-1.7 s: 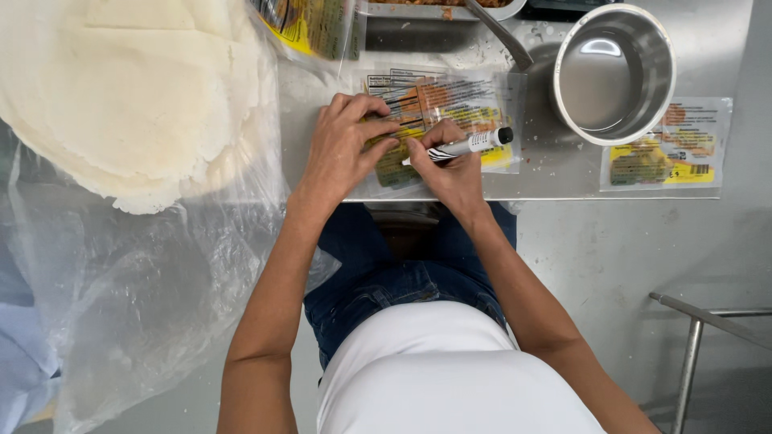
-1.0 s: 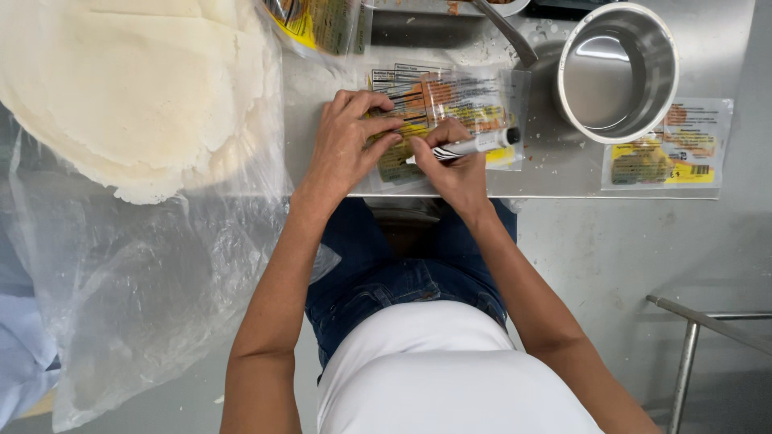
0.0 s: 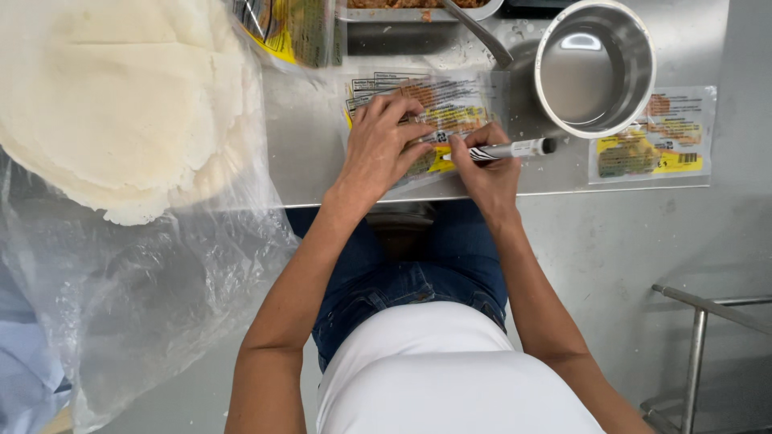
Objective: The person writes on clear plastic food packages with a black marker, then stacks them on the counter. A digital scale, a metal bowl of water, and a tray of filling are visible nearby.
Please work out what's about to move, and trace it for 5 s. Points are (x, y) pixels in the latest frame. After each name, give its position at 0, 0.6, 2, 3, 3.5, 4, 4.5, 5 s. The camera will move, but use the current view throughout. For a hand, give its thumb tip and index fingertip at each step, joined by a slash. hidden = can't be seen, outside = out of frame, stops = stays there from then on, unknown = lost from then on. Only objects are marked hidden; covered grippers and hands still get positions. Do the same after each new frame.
white marker with black end: (501, 151) (499, 153) (492, 158) (449, 158) (438, 173) (520, 154) (507, 162) (515, 162)
right hand: (453, 136)/(465, 145) (451, 137)/(463, 148) (438, 145)/(450, 155) (398, 152)/(413, 162) (384, 171)/(401, 178) (469, 139)/(480, 152) (460, 143)/(471, 154) (468, 141)/(479, 151)

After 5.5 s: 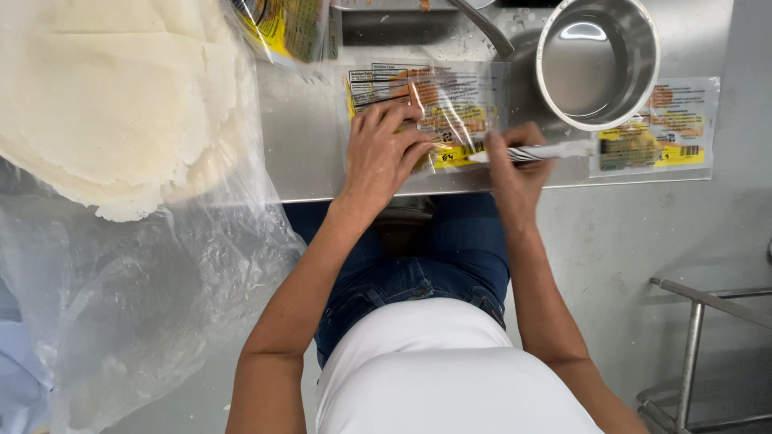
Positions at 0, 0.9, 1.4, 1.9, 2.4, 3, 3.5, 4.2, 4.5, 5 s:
white marker with black end: (533, 152) (476, 133) (472, 129) (461, 135) (460, 145) (522, 142) (522, 147) (527, 153) (516, 152) (631, 170)
left hand: (430, 144)/(427, 143) (363, 53)/(360, 51) (377, 149)/(376, 138) (376, 149)/(376, 136) (376, 149)/(376, 136) (386, 141)/(387, 132) (442, 141)/(446, 131) (443, 142)/(445, 132) (443, 143)/(445, 133) (429, 110)/(432, 108)
right hand: (491, 131)/(498, 146) (429, 125)/(441, 145) (424, 116)/(436, 130) (414, 119)/(425, 135) (412, 130)/(423, 143) (467, 123)/(475, 138) (472, 128)/(481, 140) (481, 128)/(489, 140) (474, 127)/(484, 140) (580, 137)/(587, 157)

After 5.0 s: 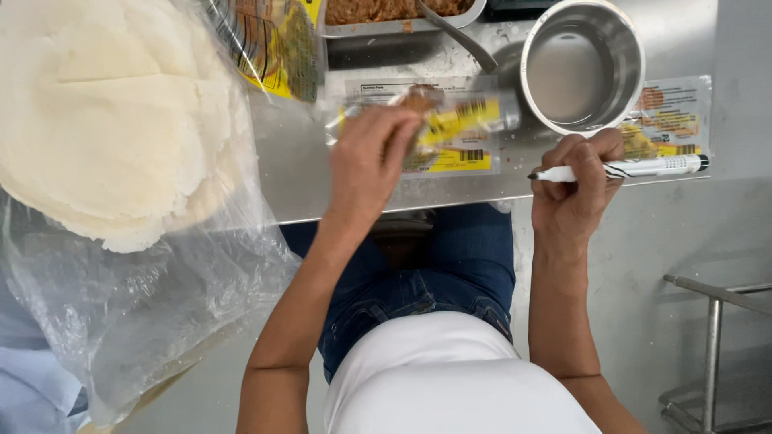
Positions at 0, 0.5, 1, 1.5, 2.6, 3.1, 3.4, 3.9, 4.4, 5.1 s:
white marker with black end: (620, 170) (446, 131) (445, 133) (432, 147) (501, 150) (512, 153) (507, 152) (540, 166) (501, 198) (485, 197)
stack of printed plastic packages: (270, 46) (270, 46) (270, 46) (270, 46) (270, 46) (270, 46) (270, 46) (270, 46) (270, 46) outside
clear package with yellow label: (422, 119) (267, 26) hidden hidden hidden hidden hidden hidden hidden hidden
clear package with yellow label: (428, 135) (428, 135) (428, 135) (428, 135) (428, 135) (428, 135) (428, 135) (426, 120) (430, 119) outside
left hand: (415, 121)/(418, 119) (323, 55)/(320, 45) (354, 148)/(350, 141) (355, 149)/(351, 141) (357, 150)/(353, 142) (358, 149)/(353, 139) (358, 146)/(353, 138) (426, 95)/(417, 82) (438, 82)/(429, 80) (355, 59)/outside
right hand: (567, 139)/(576, 159) (402, 121)/(416, 138) (398, 122)/(409, 135) (383, 140)/(395, 151) (454, 133)/(465, 146) (466, 132)/(476, 144) (463, 131)/(470, 144) (490, 150)/(499, 165) (448, 198)/(460, 210) (447, 199)/(440, 217)

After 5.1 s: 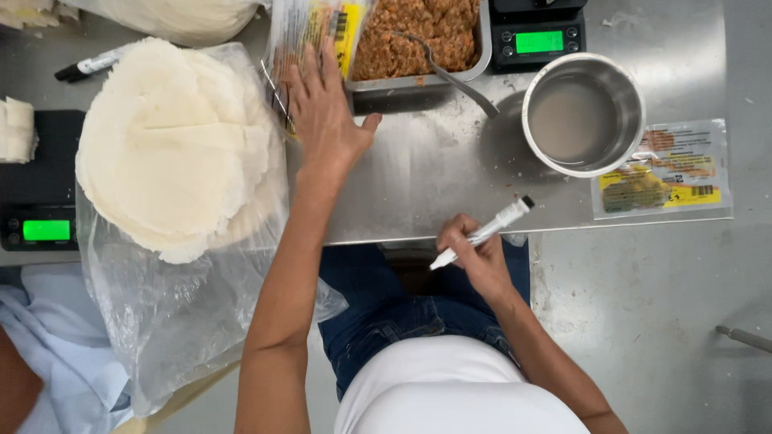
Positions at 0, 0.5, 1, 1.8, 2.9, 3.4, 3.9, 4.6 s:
white marker with black end: (482, 234) (507, 228) (768, 320) (763, 244) (625, 214) (503, 225) (446, 208) (390, 242)
black marker cap: hidden hidden (327, 109) (327, 109) (302, 104) (401, 164) (398, 172) hidden
stack of printed plastic packages: (311, 58) (308, 34) outside (692, 173) (671, 167) stops
left hand: (377, 112)/(318, 37) (297, 86)/(286, 15) (766, 230)/outside (672, 241)/(694, 172) (315, 118)/(324, 105) (400, 165)/(395, 136) (388, 168)/(386, 144) (343, 207)/(365, 209)
right hand: (447, 234)/(443, 251) (478, 230)/(464, 233) (752, 290)/(748, 284) (749, 228)/(747, 222) (573, 205)/(572, 207) (466, 212)/(456, 201) (420, 221)/(429, 177) (394, 258)/(378, 228)

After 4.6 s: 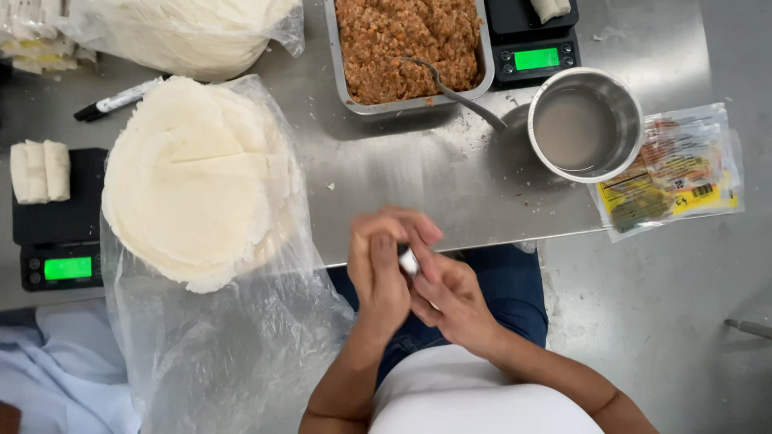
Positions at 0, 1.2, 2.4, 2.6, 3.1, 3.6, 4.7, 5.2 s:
white marker with black end: (408, 259) (333, 139) stops
stack of printed plastic packages: (667, 166) (670, 164) (471, 196) (429, 209) (430, 209) (432, 210) (442, 213) outside
clear package with yellow label: (702, 176) (702, 176) (702, 176) (702, 176) (669, 178) outside hidden hidden
left hand: (380, 229)/(398, 229) (655, 236)/(649, 207) (447, 211)/(431, 201) (398, 217)/(391, 231) (400, 219)/(398, 223) (395, 215)/(396, 221) (409, 230)/(407, 203) (520, 177)/(518, 130)
right hand: (420, 274)/(400, 247) (736, 163)/(757, 150) (635, 190)/(628, 189) (724, 152)/(740, 157) (697, 165)/(711, 167) outside (478, 221)/(482, 201) outside

